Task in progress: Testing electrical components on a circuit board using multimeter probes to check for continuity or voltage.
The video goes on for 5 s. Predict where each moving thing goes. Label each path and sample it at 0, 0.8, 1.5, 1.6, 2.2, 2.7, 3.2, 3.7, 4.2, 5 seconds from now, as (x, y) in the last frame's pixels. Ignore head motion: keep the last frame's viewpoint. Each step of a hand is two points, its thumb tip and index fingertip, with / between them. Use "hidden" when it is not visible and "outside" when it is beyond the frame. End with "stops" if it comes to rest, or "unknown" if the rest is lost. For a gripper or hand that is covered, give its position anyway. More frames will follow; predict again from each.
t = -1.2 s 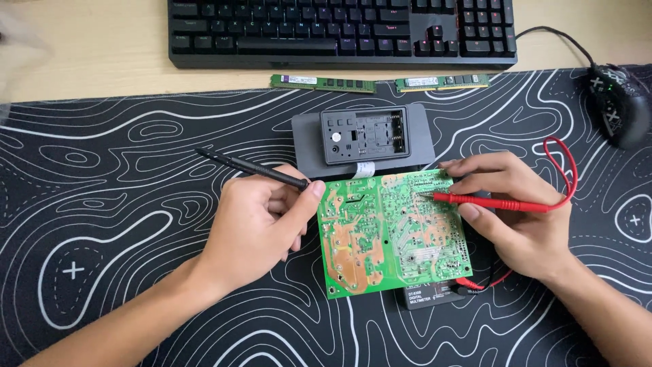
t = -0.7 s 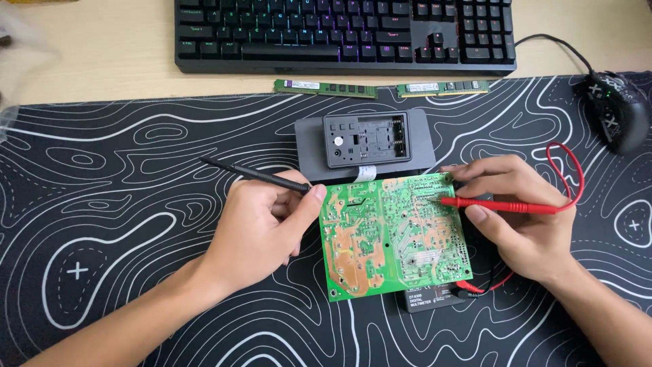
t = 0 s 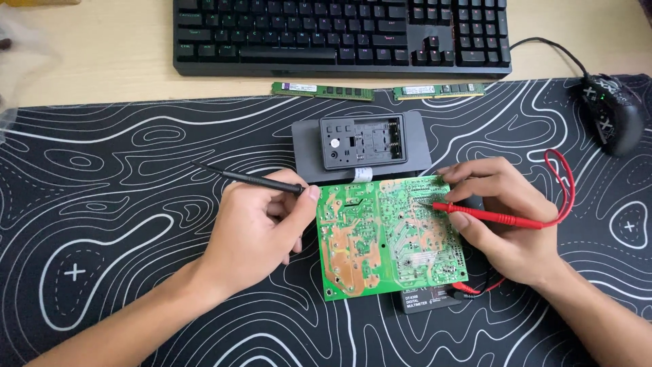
red multimeter probe: (486, 215) (495, 214) (482, 217) (484, 215) (503, 211) (510, 205) (502, 203) (507, 202) (487, 188) (482, 208)
right hand: (453, 214)/(448, 197) (461, 206)/(454, 195) (446, 210)/(442, 198) (448, 209)/(444, 198) (463, 202)/(458, 193) (472, 198)/(464, 191) (463, 196)/(459, 188) (469, 197)/(463, 188) (448, 194)/(440, 183) (442, 204)/(441, 192)

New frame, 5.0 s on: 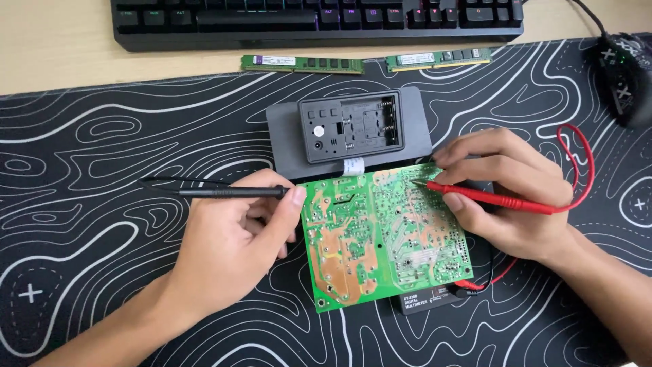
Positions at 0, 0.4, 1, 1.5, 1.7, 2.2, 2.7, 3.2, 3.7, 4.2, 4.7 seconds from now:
black multimeter probe: (232, 192) (231, 195) (230, 198) (234, 196) (237, 205) (231, 167) (232, 160) (239, 161) (242, 162) stops
left hand: (300, 196)/(299, 217) (298, 197)/(302, 213) (297, 198)/(299, 215) (296, 192)/(300, 208) (299, 192)/(295, 224) (282, 183)/(294, 219) (284, 181)/(300, 235) (287, 185)/(297, 238) (296, 189)/(291, 241) (296, 190)/(289, 236) (297, 187)/(294, 241)
right hand: (444, 193)/(443, 179) (448, 192)/(444, 179) (452, 193)/(450, 177) (448, 191)/(444, 171) (448, 189)/(445, 171) (450, 187)/(447, 173) (454, 186)/(449, 172) (456, 192)/(450, 182) (455, 203)/(445, 189) (451, 199)/(444, 187) (453, 198)/(445, 184)

